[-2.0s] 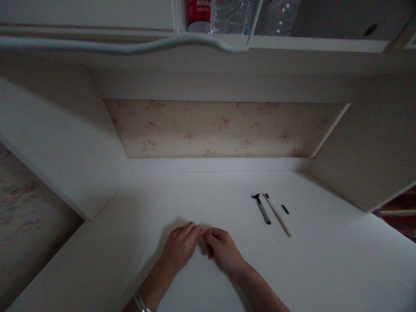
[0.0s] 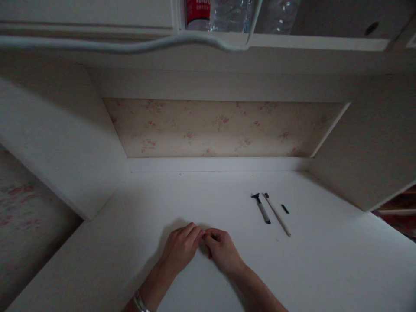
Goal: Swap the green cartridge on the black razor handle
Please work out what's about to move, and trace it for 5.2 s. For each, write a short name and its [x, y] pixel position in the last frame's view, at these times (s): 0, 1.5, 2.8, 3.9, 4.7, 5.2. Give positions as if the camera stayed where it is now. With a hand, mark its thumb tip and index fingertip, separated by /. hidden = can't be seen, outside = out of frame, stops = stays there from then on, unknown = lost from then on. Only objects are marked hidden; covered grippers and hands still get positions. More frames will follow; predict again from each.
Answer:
black and grey razor handle: [261, 208] [261, 208] [261, 208] [261, 208] [228, 216] [208, 225]
left hand: [201, 233]/[202, 235] [198, 232]/[200, 236] [192, 229]/[198, 231] [191, 230]/[197, 233] [204, 233]/[207, 232] [209, 246]/[208, 238]
right hand: [204, 234]/[202, 245] [202, 231]/[200, 241] [203, 229]/[205, 236] [219, 220]/[218, 227] [232, 217]/[231, 210] [207, 227]/[210, 229]

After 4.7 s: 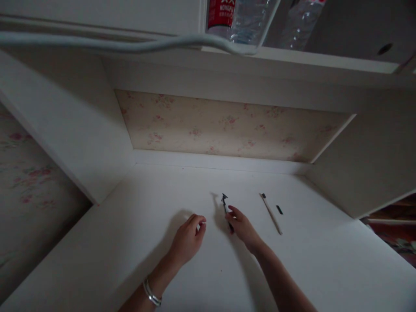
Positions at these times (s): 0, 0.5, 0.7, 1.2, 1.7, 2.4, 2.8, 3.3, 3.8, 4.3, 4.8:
black and grey razor handle: [227, 212] [210, 218] [208, 216] [168, 195] [162, 196] [157, 194] stops
white toothbrush with dark bristles: [271, 213] [271, 213] [271, 213] [268, 209] [253, 204] [169, 193] [167, 196] stops
green razor cartridge: [280, 210] [280, 210] [280, 210] [280, 210] [280, 210] [280, 210] [280, 210] [280, 210] [280, 210] [233, 203] [176, 193]
left hand: [204, 225]/[207, 224] [208, 236]/[207, 229] [204, 233]/[203, 231] [167, 203]/[164, 207] [163, 202]/[161, 204] [156, 203]/[156, 206] [157, 202]/[156, 204] [156, 201]/[156, 201] [158, 201]/[156, 200] [154, 201]/[156, 200] [146, 203]/[152, 202]
right hand: [230, 213]/[229, 207] [208, 220]/[210, 222] [205, 220]/[206, 222] [268, 210]/[269, 206] [256, 213]/[252, 204] [162, 201]/[168, 201] [193, 197]/[194, 198] [291, 214]/[279, 204] [284, 212]/[278, 203] [234, 206]/[233, 200] [178, 198]/[178, 193]

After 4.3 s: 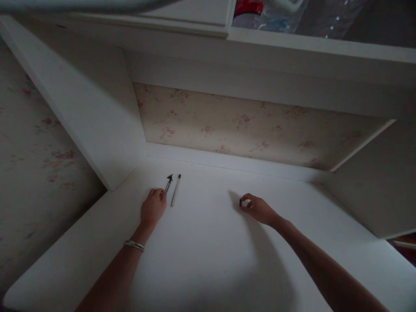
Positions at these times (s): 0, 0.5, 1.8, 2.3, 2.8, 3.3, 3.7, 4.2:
green razor cartridge: [241, 204] [184, 187] stops
left hand: [163, 193]/[164, 192] [155, 195]/[160, 194] [210, 224]/[214, 230] [211, 222]/[215, 227] [210, 224]/[212, 230] stops
right hand: [243, 207]/[242, 201] [185, 193]/[186, 188] [214, 226]/[210, 230] [214, 225]/[208, 231] [213, 226]/[209, 234] [213, 228]/[211, 236] [214, 229]/[209, 234] [214, 225]/[210, 228]

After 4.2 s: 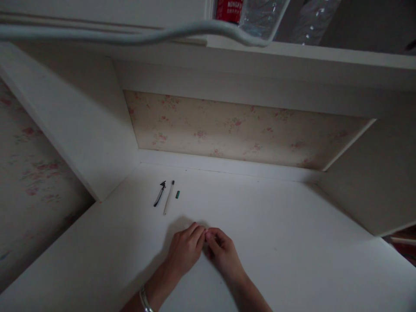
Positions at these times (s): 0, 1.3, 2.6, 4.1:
left hand: [204, 233]/[205, 237] [204, 232]/[203, 237] [198, 230]/[204, 226] [198, 231]/[204, 227]
right hand: [208, 233]/[204, 236] [209, 233]/[206, 242] [205, 237]/[199, 232] [204, 240]/[195, 234]

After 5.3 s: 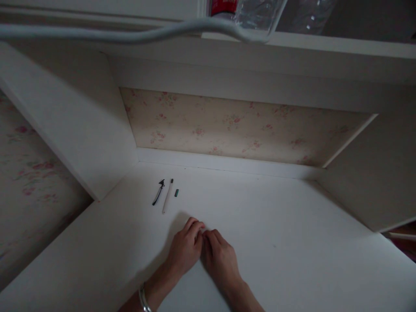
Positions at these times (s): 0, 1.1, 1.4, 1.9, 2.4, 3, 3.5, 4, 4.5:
left hand: [199, 232]/[206, 228] [202, 230]/[207, 230] [202, 231]/[207, 230] [194, 228]/[202, 231] [196, 232]/[205, 240] [199, 232]/[206, 237] [204, 230]/[209, 229] [203, 233]/[206, 234] [203, 236]/[208, 237]

